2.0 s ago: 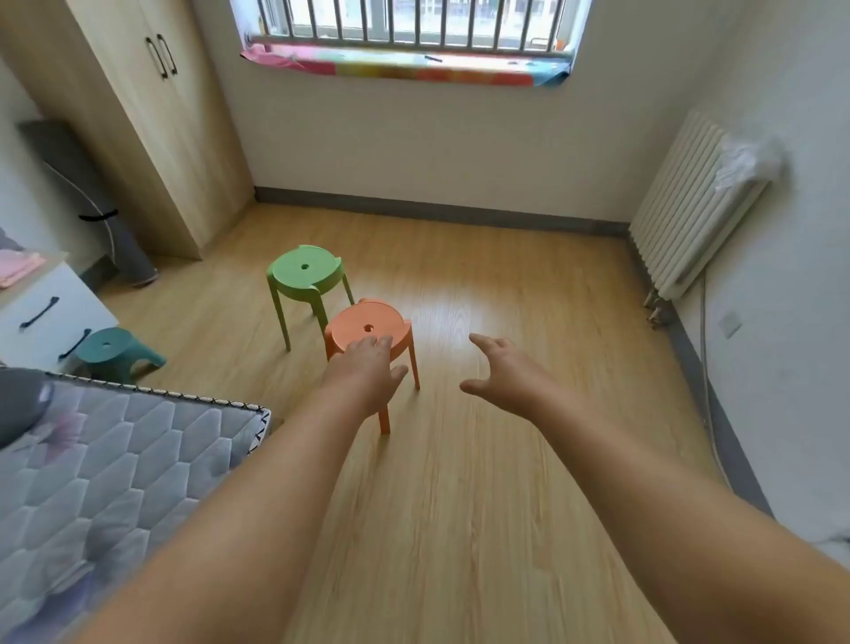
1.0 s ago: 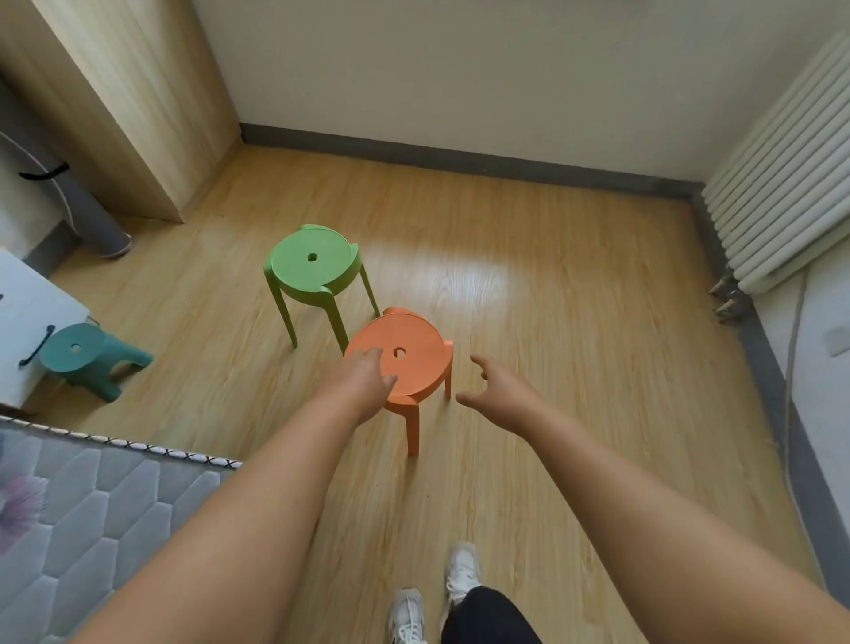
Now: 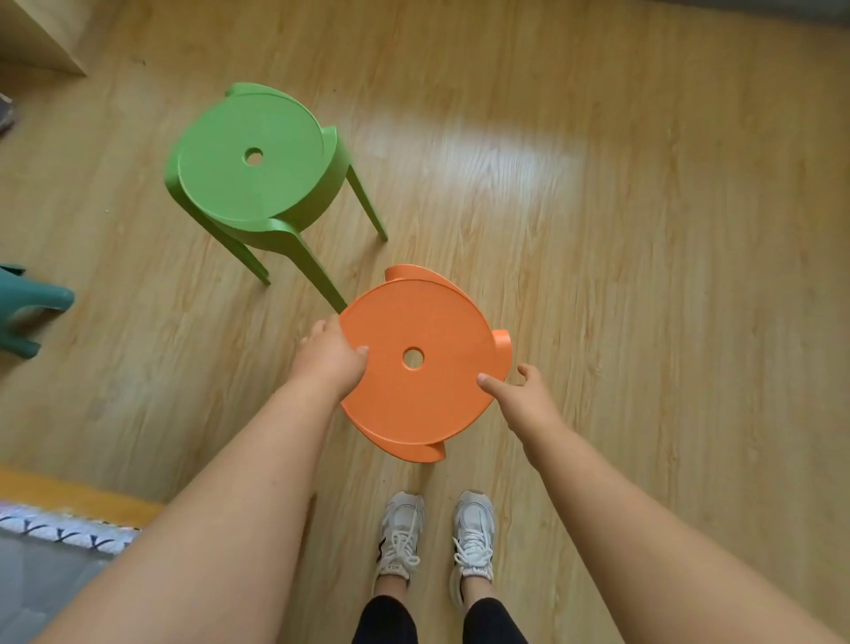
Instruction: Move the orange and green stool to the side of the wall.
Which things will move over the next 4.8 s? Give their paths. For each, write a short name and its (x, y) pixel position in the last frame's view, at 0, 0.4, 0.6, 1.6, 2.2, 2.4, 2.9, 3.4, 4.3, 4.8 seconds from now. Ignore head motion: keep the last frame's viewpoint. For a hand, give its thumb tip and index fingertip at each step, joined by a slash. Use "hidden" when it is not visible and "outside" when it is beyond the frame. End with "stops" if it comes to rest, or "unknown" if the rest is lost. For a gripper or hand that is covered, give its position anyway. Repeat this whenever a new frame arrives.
orange plastic stool: (414, 360) (413, 362) (413, 366) (656, 486) outside outside outside outside outside outside
left hand: (364, 342)/(333, 312) (375, 329)/(341, 317) (376, 337)/(340, 322) (722, 491)/(673, 428) outside outside outside outside outside outside
right hand: (480, 375)/(520, 363) (457, 387)/(487, 381) (458, 396)/(490, 379) (816, 632)/(833, 616) outside outside outside outside outside outside

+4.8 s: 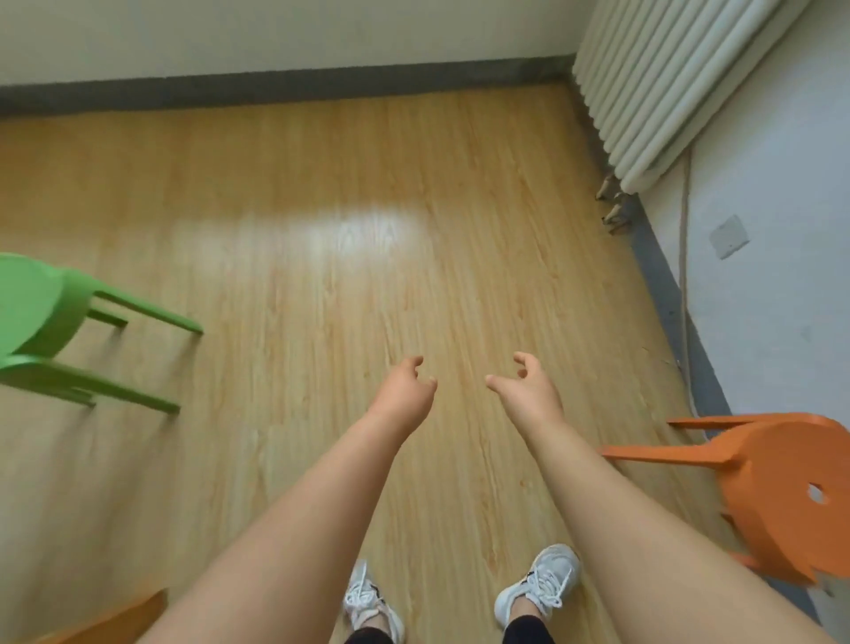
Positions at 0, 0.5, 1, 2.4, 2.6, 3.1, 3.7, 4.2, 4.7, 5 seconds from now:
green plastic stool: (33, 319) (33, 319) (33, 319) (32, 334) (31, 334) (12, 312) (46, 296) (247, 473) outside outside
left hand: (431, 376)/(417, 355) outside/(3, 377) outside outside outside outside outside (132, 442)/(194, 380) outside outside
right hand: (487, 374)/(514, 352) (53, 347)/(106, 295) outside (1, 286)/(25, 274) (3, 287)/(30, 274) outside/(29, 254) (28, 294)/(93, 287) (229, 558)/(296, 556) outside outside

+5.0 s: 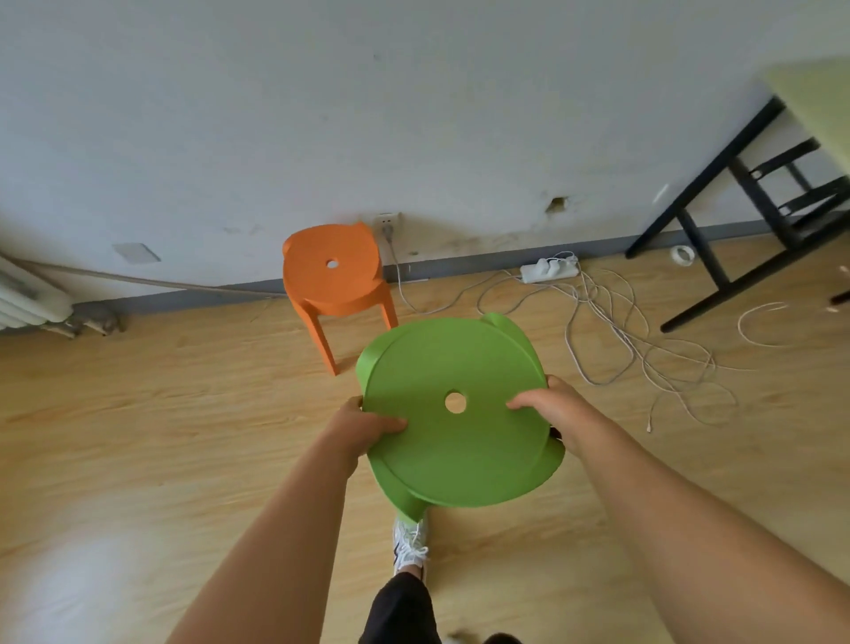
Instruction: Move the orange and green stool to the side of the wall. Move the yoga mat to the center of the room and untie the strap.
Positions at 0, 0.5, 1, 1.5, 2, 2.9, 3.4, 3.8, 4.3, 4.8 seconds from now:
green plastic stool: (456, 405) (494, 297) (485, 289) (471, 278) (461, 251) (450, 243) (450, 243) (450, 243) hidden hidden
left hand: (407, 423)/(379, 401) (458, 300)/(433, 295) (462, 295)/(442, 294) (446, 289)/(423, 281) (430, 262)/(413, 248) (428, 282)/(406, 286) (352, 393)/(332, 403) outside outside unknown
right hand: (507, 403)/(517, 385) (532, 298)/(540, 290) (505, 286)/(520, 281) (495, 282)/(505, 267) (485, 254)/(496, 240) (435, 259)/(429, 243) (360, 341)/(334, 325) outside/(240, 629) outside unknown

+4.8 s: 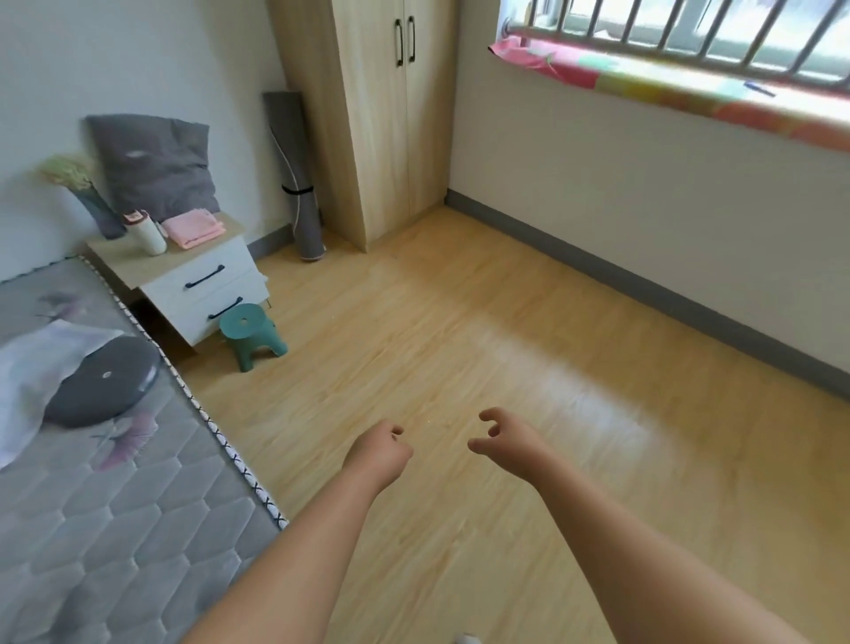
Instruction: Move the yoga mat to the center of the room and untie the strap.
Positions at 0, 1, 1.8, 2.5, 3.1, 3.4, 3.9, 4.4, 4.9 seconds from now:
rolled gray and pink yoga mat: (296, 179) (296, 179) (296, 179) (296, 179) (299, 176) (302, 184) (302, 189) (333, 220) (382, 237)
black strap: (299, 191) (299, 191) (299, 191) (299, 191) (299, 191) (298, 195) (294, 206) (302, 230) (344, 238)
left hand: (408, 442)/(401, 428) (297, 224)/(294, 225) (265, 142)/(261, 146) (259, 107)/(260, 110) (261, 117)/(261, 120) (262, 123)/(261, 128) (260, 127)/(265, 133) (277, 138)/(281, 144) (334, 144)/(338, 150)
right hand: (468, 441)/(481, 414) (324, 212)/(334, 202) (285, 133)/(292, 129) (277, 94)/(280, 91) (270, 95)/(271, 87) (273, 102)/(276, 106) (273, 124)/(275, 129) (301, 129)/(308, 132) (353, 144)/(352, 146)

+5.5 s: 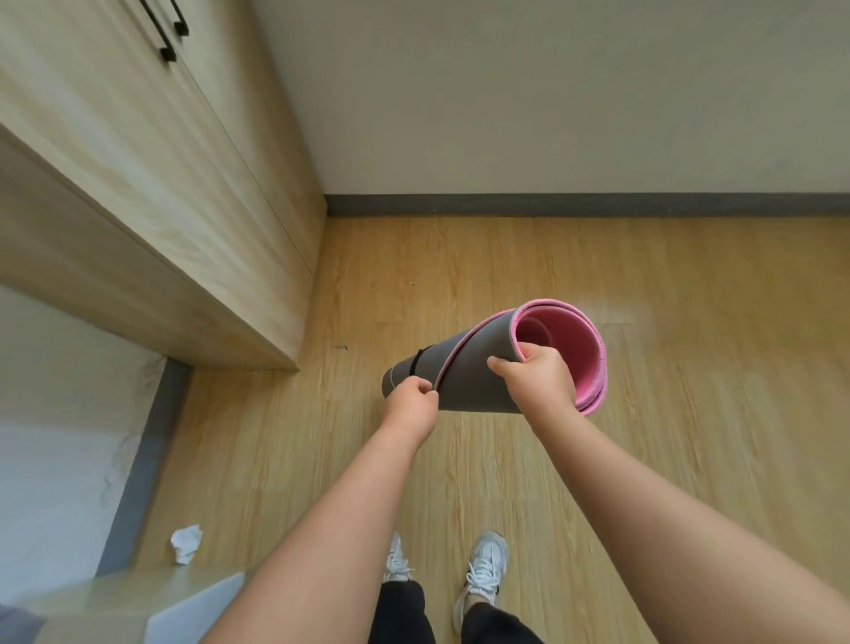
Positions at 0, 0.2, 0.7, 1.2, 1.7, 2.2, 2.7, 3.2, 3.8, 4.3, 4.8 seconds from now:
rolled gray and pink yoga mat: (471, 372) (458, 373) (465, 357) (554, 313) (624, 295) (709, 313) (789, 323) (785, 331) (738, 377) (691, 370) (693, 373)
black strap: (416, 360) (402, 366) (398, 343) (517, 271) (608, 219) (731, 219) (844, 221) outside (811, 306) (764, 342) (768, 344)
left hand: (426, 389)/(432, 385) (424, 391)/(425, 388) (466, 344)/(451, 334) (596, 274)/(578, 269) (677, 225)/(665, 226) (802, 234)/(786, 237) outside outside (841, 342)/(845, 342) (781, 381)/(791, 385) (774, 368)/(781, 373)
right hand: (495, 356)/(498, 367) (484, 352)/(486, 358) (517, 324)/(521, 329) (646, 263)/(652, 260) (717, 224)/(726, 221) (842, 237)/outside outside outside outside (820, 466)/(830, 482) (818, 411)/(833, 415)

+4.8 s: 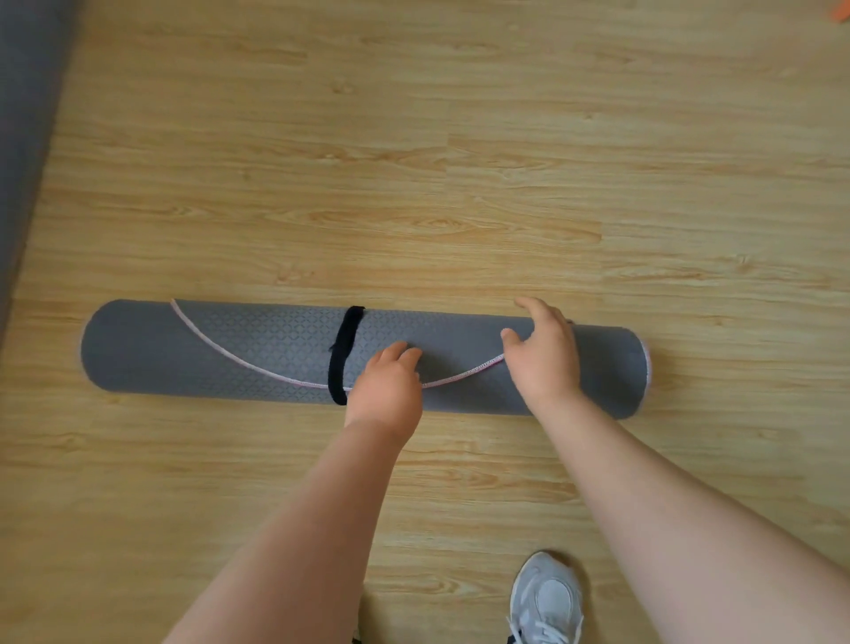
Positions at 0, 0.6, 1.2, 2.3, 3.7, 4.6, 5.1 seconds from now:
rolled gray and pink yoga mat: (369, 353) (356, 361) (350, 361) (354, 355) (367, 285) (340, 289) (340, 289)
black strap: (341, 355) (338, 352) (339, 347) (340, 341) (361, 316) (348, 275) (70, 564)
left hand: (403, 368)/(412, 341) (312, 314)/(323, 302) (316, 312)/(327, 308) (299, 316)/(330, 296) (330, 286)/(352, 255) (361, 294)/(355, 283) (34, 583)/(36, 546)
right hand: (510, 327)/(518, 295) (346, 301)/(345, 299) (354, 291)/(352, 296) (343, 305)/(337, 308) (367, 339)/(360, 349) (383, 278)/(376, 276) (175, 501)/(145, 481)

